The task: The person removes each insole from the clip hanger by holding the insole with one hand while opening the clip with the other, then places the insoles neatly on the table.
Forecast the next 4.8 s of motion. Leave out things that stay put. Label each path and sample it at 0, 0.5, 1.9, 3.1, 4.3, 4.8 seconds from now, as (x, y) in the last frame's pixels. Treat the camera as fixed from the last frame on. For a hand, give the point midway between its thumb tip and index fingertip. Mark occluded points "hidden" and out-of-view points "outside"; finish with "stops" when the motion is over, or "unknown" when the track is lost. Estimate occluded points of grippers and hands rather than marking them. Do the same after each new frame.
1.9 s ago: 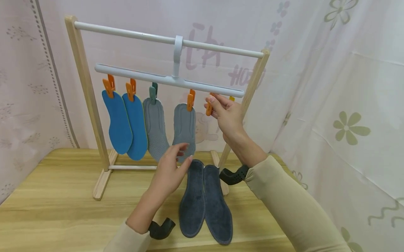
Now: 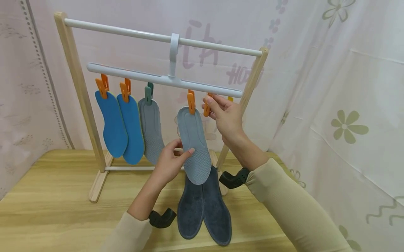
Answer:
white clip hanger with colored clips: (169, 80) (168, 81) (169, 81) (178, 84) stops
left hand: (197, 145) (199, 146) (203, 153) (200, 155) stops
right hand: (214, 96) (213, 96) (213, 97) (214, 110) (201, 116) (198, 99)

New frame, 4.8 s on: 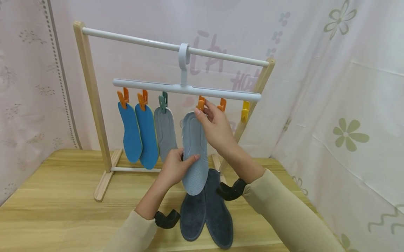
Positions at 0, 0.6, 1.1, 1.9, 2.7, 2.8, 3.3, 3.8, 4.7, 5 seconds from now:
light gray insole: (194, 152) (195, 152) (195, 152) (195, 153) (194, 156) (193, 158) (192, 163) (189, 174) (185, 190) (181, 192)
left hand: (204, 158) (204, 158) (204, 159) (205, 158) (202, 162) (202, 162) (201, 167) (198, 175) (194, 188) (190, 188)

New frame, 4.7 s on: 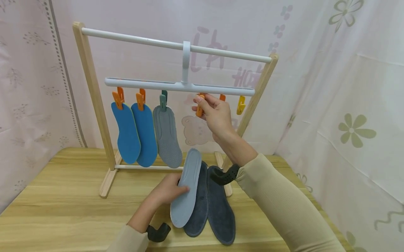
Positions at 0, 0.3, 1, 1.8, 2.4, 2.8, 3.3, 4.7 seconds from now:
light gray insole: (187, 188) (184, 189) (178, 189) (177, 188) (181, 191) (181, 192) (180, 193) (180, 200)
left hand: (196, 186) (193, 186) (185, 187) (183, 179) (187, 182) (186, 185) (185, 185) (180, 161)

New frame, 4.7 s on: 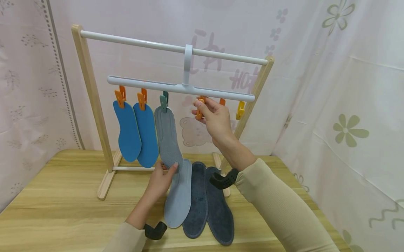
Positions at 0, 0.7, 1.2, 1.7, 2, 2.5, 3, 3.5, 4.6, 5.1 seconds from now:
light gray insole: (168, 139) (173, 144) (173, 146) (172, 148) (171, 149) (170, 149) stops
left hand: (178, 162) (180, 156) (180, 151) stops
right hand: (202, 100) (202, 100) (202, 101) (202, 101) (202, 101) (205, 101) (198, 122) (184, 115) (172, 95) (172, 95)

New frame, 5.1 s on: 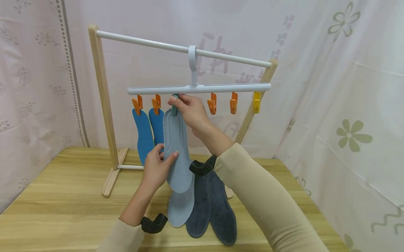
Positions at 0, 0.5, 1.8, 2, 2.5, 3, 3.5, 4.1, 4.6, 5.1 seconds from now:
light gray insole: (177, 150) (170, 151) (166, 181) (167, 186) (169, 192) (165, 193) (163, 191) (159, 197) stops
blue insole: (157, 129) (157, 129) (157, 129) (157, 129) (157, 129) (157, 129) (157, 129) (157, 129) (157, 129) (151, 139)
left hand: (182, 151) (181, 151) (177, 177) (177, 182) (179, 187) (175, 187) (173, 186) (172, 179) (173, 158) (164, 154)

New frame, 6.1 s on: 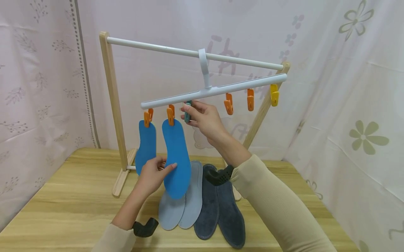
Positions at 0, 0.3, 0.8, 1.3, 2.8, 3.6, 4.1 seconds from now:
blue insole: (177, 158) (177, 160) (175, 160) (174, 161) (174, 162) (171, 164) (165, 174)
left hand: (181, 165) (182, 167) (181, 167) (180, 167) (180, 167) (177, 169) (169, 179)
right hand: (192, 104) (192, 104) (201, 115) (186, 129) (174, 107) (177, 103) (177, 104)

